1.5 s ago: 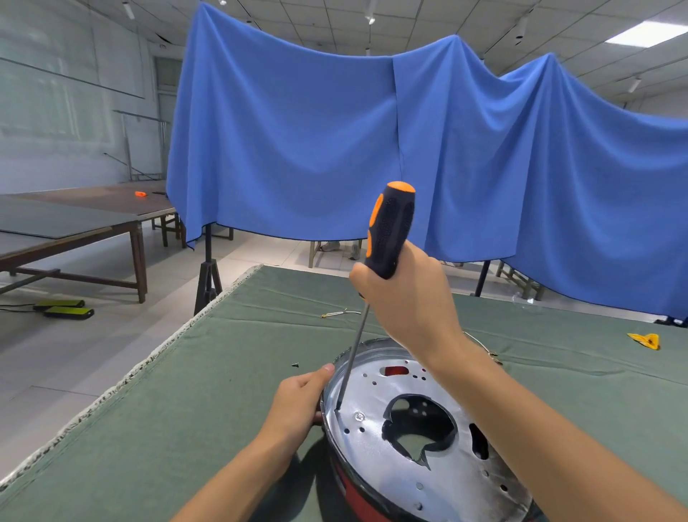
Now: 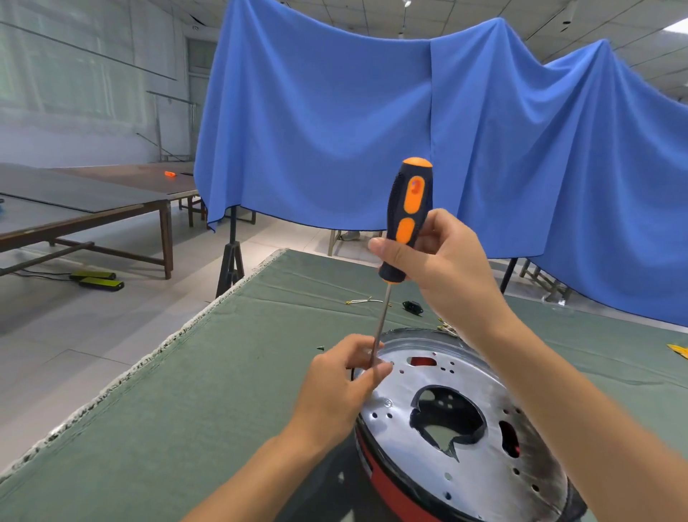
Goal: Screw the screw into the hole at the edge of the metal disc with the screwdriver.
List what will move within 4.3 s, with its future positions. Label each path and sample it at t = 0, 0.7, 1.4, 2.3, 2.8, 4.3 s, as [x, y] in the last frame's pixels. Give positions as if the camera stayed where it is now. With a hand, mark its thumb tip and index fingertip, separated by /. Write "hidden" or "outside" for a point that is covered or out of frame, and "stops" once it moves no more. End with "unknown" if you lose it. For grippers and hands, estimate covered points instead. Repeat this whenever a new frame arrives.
black and orange screwdriver: [394, 267] [395, 270] [399, 270] [408, 273] [408, 272] [400, 274]
left hand: [388, 359]/[388, 352] [385, 355]/[394, 367] [388, 353]/[392, 363] [384, 361]/[397, 362] [381, 362]/[395, 366] [377, 361]/[390, 360]
right hand: [367, 240]/[394, 235] [363, 235]/[393, 225] [385, 234]/[390, 229] [380, 236]/[417, 235] [384, 228]/[418, 224] [380, 242]/[404, 235]

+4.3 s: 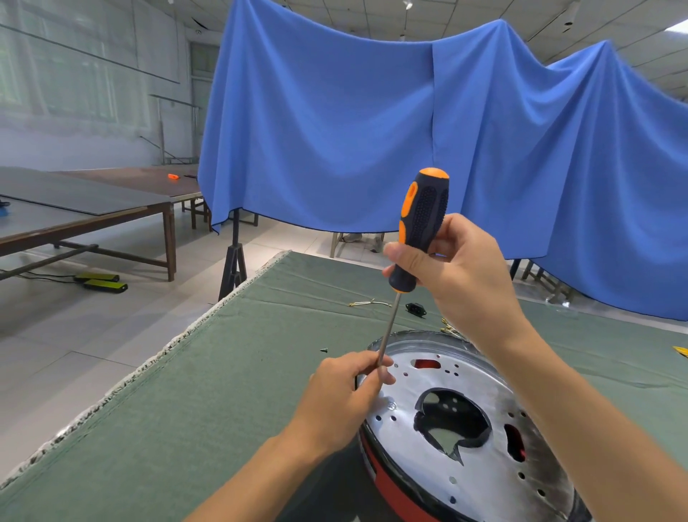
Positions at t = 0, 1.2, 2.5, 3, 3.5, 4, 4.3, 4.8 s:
black and orange screwdriver: [404, 277] [398, 274] [423, 278] [420, 277] [479, 264] [462, 323] [465, 337] [489, 325]
left hand: [381, 364]/[394, 362] [381, 364]/[390, 356] [394, 357]/[390, 372] [398, 356]/[394, 377] [380, 350]/[389, 345] [326, 358]/[334, 346] [327, 344]/[322, 341] [332, 329]/[337, 334]
right hand: [384, 244]/[408, 237] [380, 242]/[414, 244] [420, 244]/[414, 258] [386, 255]/[391, 291] [450, 246]/[439, 288] [440, 317]/[441, 316] [450, 328]/[443, 328] [457, 301]/[455, 315]

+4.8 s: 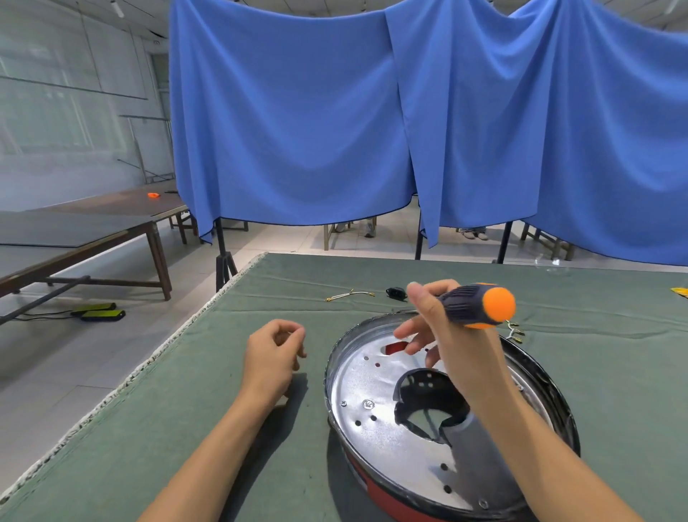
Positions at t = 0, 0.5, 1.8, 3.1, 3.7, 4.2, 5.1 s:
black and orange screwdriver: [446, 306] [446, 311] [439, 312] [445, 305] [455, 301] [460, 291] [471, 279]
metal disc with red base: [445, 418] [445, 418] [445, 418] [445, 418] [445, 418] [443, 424] [437, 371]
small dark screw: hidden [307, 316] [299, 319] [299, 312] [315, 291] [355, 292] [358, 258]
left hand: [300, 331]/[304, 336] [306, 307]/[314, 312] [297, 319]/[308, 317] [298, 308]/[312, 308] [300, 319]/[312, 322] [334, 354]/[340, 349] [336, 329]/[331, 328]
right hand: [407, 285]/[412, 300] [426, 303]/[432, 303] [420, 299]/[424, 310] [433, 286]/[441, 306] [431, 281]/[437, 290] [425, 280]/[434, 280] [437, 271]/[445, 259]

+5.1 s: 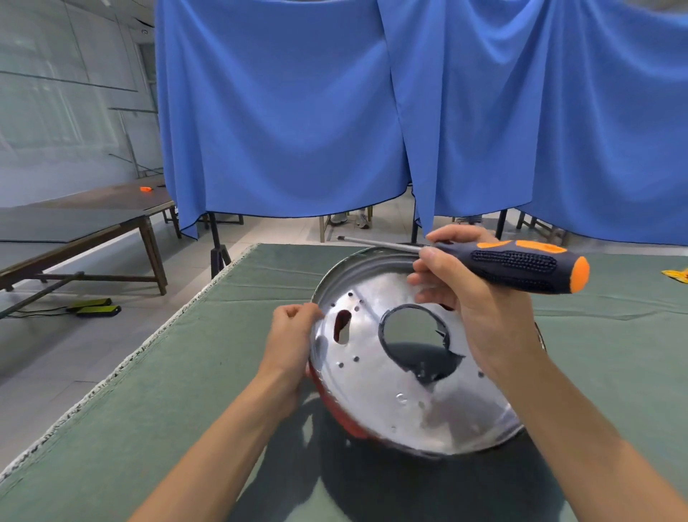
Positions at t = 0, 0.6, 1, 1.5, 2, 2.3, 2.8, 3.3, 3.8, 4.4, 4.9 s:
black and orange screwdriver: [457, 258] [458, 274] [460, 274] [464, 275] [459, 282] [460, 283] [465, 278] [463, 281] [442, 271] [359, 207] [356, 223]
metal disc with red base: [425, 353] [439, 366] [462, 366] [417, 341] [403, 327] [405, 326] [404, 327] [404, 329] [406, 330] [436, 371] [441, 406]
small dark screw: [341, 238] [336, 283] [326, 259] [324, 275] [324, 327] [324, 327] [325, 325] [325, 327] [330, 334] [316, 356] [334, 376]
left hand: [324, 315]/[320, 314] [345, 321]/[357, 334] [343, 312]/[364, 325] [317, 307]/[340, 323] [304, 299]/[331, 309] [305, 299]/[333, 307] [309, 299]/[334, 306] [309, 298]/[332, 305] [318, 306]/[342, 308] [339, 328]/[346, 348] [345, 344]/[348, 369]
right hand: [423, 252]/[430, 239] [428, 260]/[426, 270] [429, 259]/[423, 260] [430, 257]/[434, 265] [432, 263]/[435, 287] [424, 263]/[432, 291] [431, 257]/[434, 284] [424, 262]/[433, 283] [404, 254]/[427, 294] [333, 199]/[384, 218] [329, 212]/[345, 238]

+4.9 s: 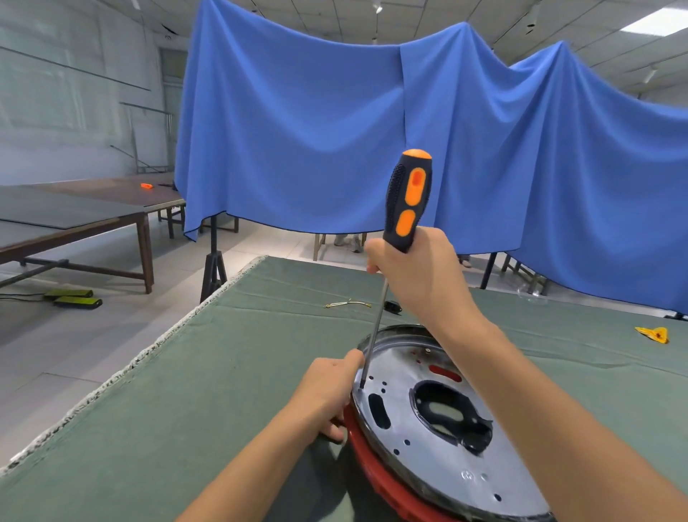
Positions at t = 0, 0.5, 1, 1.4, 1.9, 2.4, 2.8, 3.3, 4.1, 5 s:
black and orange screwdriver: [393, 254] [392, 269] [387, 270] [388, 273] [386, 274] [383, 278] [381, 277] [381, 278] [385, 283] [400, 279]
left hand: [362, 360]/[362, 384] [346, 349]/[363, 341] [379, 345]/[383, 360] [379, 353]/[380, 354] [378, 349]/[387, 352] [377, 348]/[374, 368] [376, 348]/[370, 376] [375, 351]/[368, 374] [346, 337]/[373, 357] [354, 341]/[373, 363]
right hand: [373, 242]/[381, 266] [381, 243]/[373, 265] [361, 241]/[368, 251] [352, 240]/[388, 246] [351, 229]/[384, 245] [346, 226]/[377, 230] [340, 234]/[383, 242] [344, 234]/[377, 234] [365, 251]/[360, 236] [369, 238]/[399, 228]

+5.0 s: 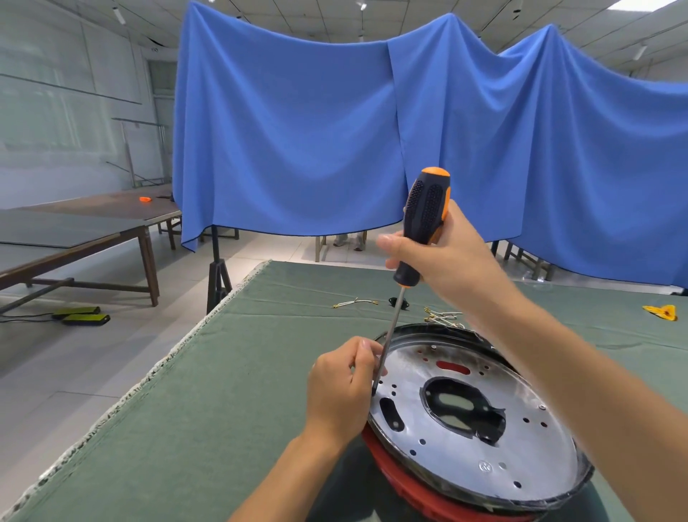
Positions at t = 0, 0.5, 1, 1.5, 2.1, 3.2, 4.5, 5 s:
left hand: [365, 339]/[386, 359] [380, 345]/[388, 367] [385, 359]/[389, 365] [361, 362]/[390, 366] [362, 369]/[389, 368] [356, 379]/[388, 367] stops
right hand: [374, 237]/[402, 225] [361, 233]/[410, 225] [367, 217]/[404, 218] [389, 196]/[398, 166] [375, 196]/[403, 201] [380, 218]/[392, 201] [387, 218]/[408, 221] [398, 210]/[429, 206]

